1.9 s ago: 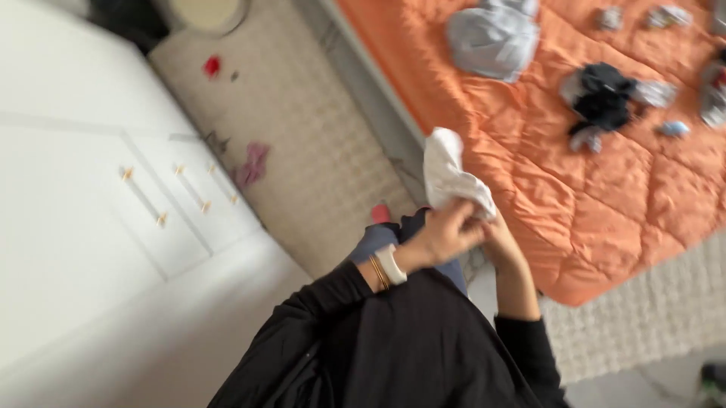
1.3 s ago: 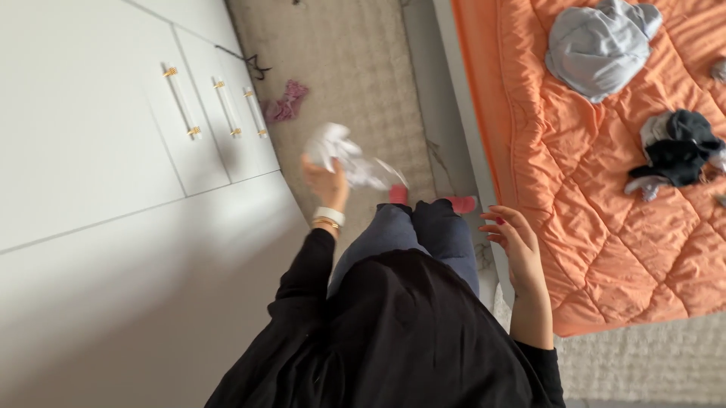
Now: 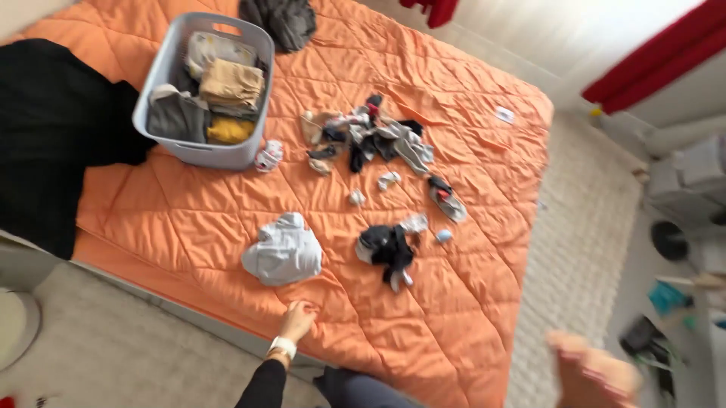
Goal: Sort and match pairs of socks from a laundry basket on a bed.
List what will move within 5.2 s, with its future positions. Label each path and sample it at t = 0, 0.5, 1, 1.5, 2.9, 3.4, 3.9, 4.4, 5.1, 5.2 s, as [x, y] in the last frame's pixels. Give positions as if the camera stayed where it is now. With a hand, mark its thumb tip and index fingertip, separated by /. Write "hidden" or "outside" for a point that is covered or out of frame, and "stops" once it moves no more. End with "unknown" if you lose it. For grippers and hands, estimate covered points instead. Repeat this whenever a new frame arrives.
light gray garment: [284, 252] [290, 236] [196, 387] hidden hidden [154, 372] stops
tan fuzzy sock: [312, 125] [312, 125] [312, 125] [312, 125] [303, 106] [290, 170] [282, 210] [279, 230] [278, 187] [289, 168]
tan fuzzy sock: [321, 163] [321, 163] [321, 163] [321, 163] [368, 185] [336, 194] [321, 200] [312, 267] [344, 207] [353, 195]
gray sock with green cuff: hidden hidden hidden hidden [394, 172] [377, 189] [357, 188] stops
left hand: [318, 303]/[311, 290] [296, 267]/[285, 255] [188, 375]/[181, 368] [319, 202]/[320, 201] [280, 142]/[282, 142] [278, 211]/[273, 211] [274, 245]/[273, 243] [274, 236]/[266, 225] [265, 204]/[267, 201] [270, 184]/[277, 180]
right hand: [603, 346]/[587, 359] [500, 311]/[473, 301] [401, 276]/[398, 273] [375, 222]/[372, 222] [390, 141]/[390, 143] [365, 166]/[350, 171] [321, 212]/[320, 206] [318, 243]/[314, 239] [338, 207]/[340, 200] [350, 190]/[354, 179]

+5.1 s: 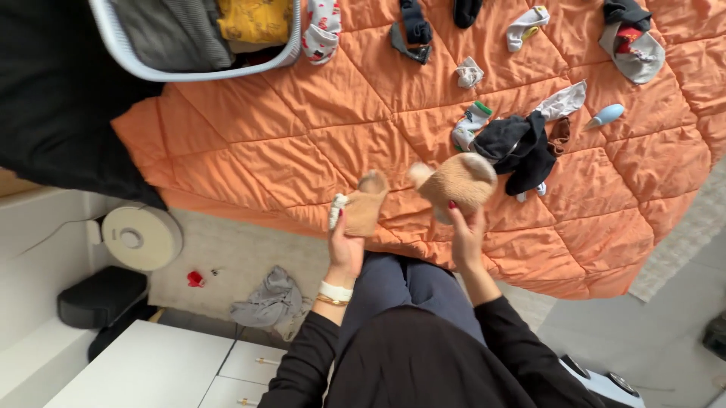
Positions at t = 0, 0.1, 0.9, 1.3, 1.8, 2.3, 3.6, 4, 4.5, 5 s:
tan fuzzy sock: [362, 206] [380, 201] [404, 256] [444, 221] [421, 231] [408, 233] [346, 162] stops
tan fuzzy sock: [456, 184] [479, 194] [417, 269] [469, 228] [434, 233] [413, 237] [346, 162] stops
white sock with red pattern: [322, 31] [322, 31] [322, 31] [322, 31] [322, 31] [322, 31] [322, 31] [337, 66] [385, 158] [423, 243]
white sock with red pattern: outside outside outside outside outside outside outside outside [536, 108] [611, 318]
left hand: [345, 212]/[348, 197] [350, 206]/[361, 185] [360, 248]/[404, 236] [370, 244]/[376, 219] [379, 254]/[391, 242] [396, 265]/[405, 259] [351, 121]/[351, 97] [353, 73]/[348, 52] [362, 126]/[404, 123] [394, 257]/[430, 219]
right hand: [451, 210]/[454, 195] [481, 222]/[489, 195] [461, 256]/[424, 240] [468, 242]/[528, 234] [427, 271]/[442, 235] [420, 279]/[420, 247] [410, 42]/[410, 35] [434, 12]/[439, 0] [549, 125]/[566, 83] [625, 324]/[615, 249]

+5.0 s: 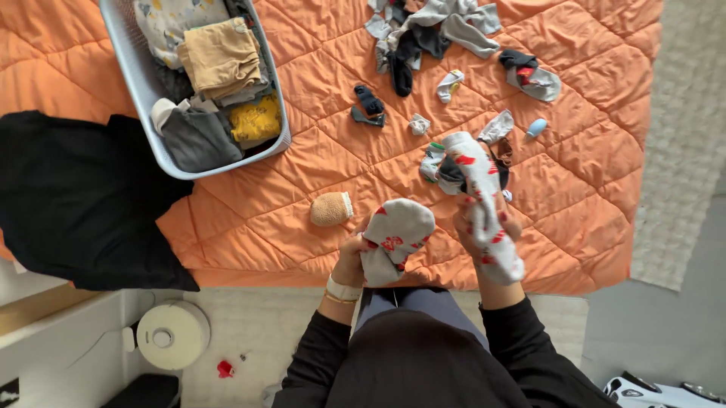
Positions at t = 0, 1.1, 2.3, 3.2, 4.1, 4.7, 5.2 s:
white sock with red pattern: [396, 236] [417, 309] [464, 228] [405, 245] [385, 267] [392, 315] [377, 229]
white sock with red pattern: [484, 206] [426, 372] [488, 245] [414, 251] [391, 270] [394, 314] [378, 228]
left hand: [368, 240]/[384, 208] [422, 289]/[421, 289] [470, 261]/[472, 244] [420, 264]/[419, 259] [386, 273]/[392, 270] [403, 242]/[406, 244] [388, 206]/[372, 200]
right hand: [511, 215]/[489, 175] [456, 290]/[469, 279] [498, 244]/[494, 230] [425, 279]/[426, 242] [420, 272]/[408, 256] [413, 293]/[396, 283] [439, 196]/[436, 189]

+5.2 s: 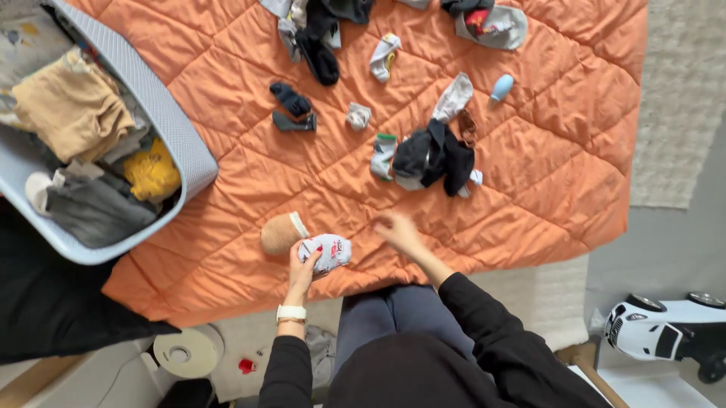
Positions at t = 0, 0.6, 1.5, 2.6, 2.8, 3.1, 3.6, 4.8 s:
white sock with red pattern: [326, 253] [308, 245] stops
white sock with red pattern: [326, 253] [308, 245] stops
dark gray sock: [416, 154] [415, 131] [433, 181] [375, 286] [372, 289] [393, 286] [361, 287] [355, 280]
dark gray sock: [352, 9] [357, 4] [407, 177] [355, 295] [346, 297] [304, 277] [355, 295] [353, 284]
left hand: [318, 250]/[303, 239] [350, 16]/outside [378, 173]/[395, 155] [331, 332]/[357, 302] [330, 327]/[345, 296] [316, 319]/[311, 294] [339, 343]/[351, 329] [350, 332]/[347, 322]
right hand: [375, 230]/[371, 220] [433, 104]/[427, 104] [462, 174]/[452, 160] [384, 331]/[384, 323] [404, 330]/[390, 312] [416, 330]/[394, 302] [377, 334]/[365, 320] [355, 346]/[351, 334]

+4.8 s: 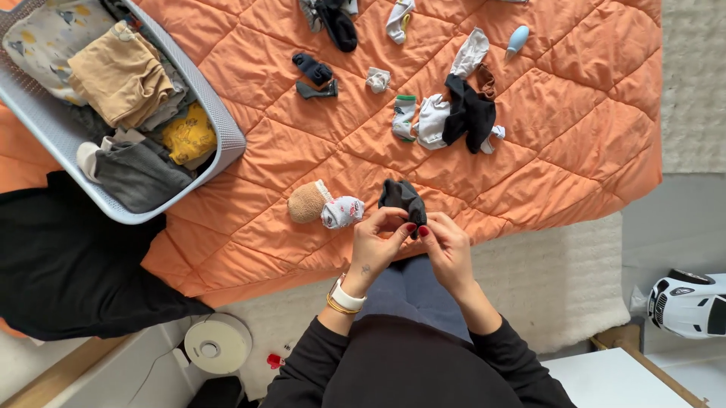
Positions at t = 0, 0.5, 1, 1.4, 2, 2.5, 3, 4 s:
dark gray sock: [403, 204] [406, 208] [464, 237] [557, 199] [550, 191] stops
dark gray sock: [403, 204] [406, 208] [464, 237] [557, 199] [550, 191] stops
black ankle sock: [478, 121] [478, 121] [478, 121] [478, 121] [456, 176] [435, 171] [429, 179] [439, 173]
black ankle sock: hidden hidden hidden hidden [527, 80] [474, 120] [469, 135] [475, 175]
left hand: [409, 223]/[406, 216] [391, 218]/[396, 217] [467, 211]/[471, 209] [492, 131]/[481, 127] [453, 163]/[445, 153] [441, 184]/[430, 174] [433, 204]/[424, 194] [458, 219]/[455, 216]
right hand: [417, 230]/[411, 223] [422, 222]/[414, 217] [497, 219]/[469, 216] [575, 173]/[564, 179] [497, 132]/[493, 134] [471, 167]/[471, 164] [473, 177]/[471, 176] [472, 180]/[471, 180]

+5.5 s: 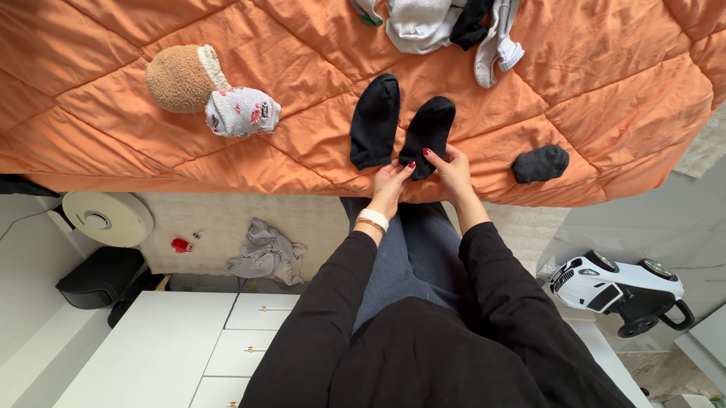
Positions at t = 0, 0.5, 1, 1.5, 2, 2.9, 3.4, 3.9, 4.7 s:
black ankle sock: [472, 23] [472, 23] [447, 105] [392, 136] [321, 70] [342, 68] stops
left hand: [411, 165]/[411, 158] [388, 134]/[390, 108] [420, 75]/[433, 65] [385, 130]/[394, 103] [320, 85]/[306, 75] [331, 111]/[341, 122] [255, 9]/[282, 4] [359, 1]/[304, 24] [376, 14]/[366, 33]
right hand: [426, 150]/[425, 144] [447, 94]/[459, 86] [486, 104]/[504, 78] [440, 134]/[479, 88] [379, 166]/[374, 158] [370, 169]/[367, 155] [467, 71]/[472, 52] outside outside

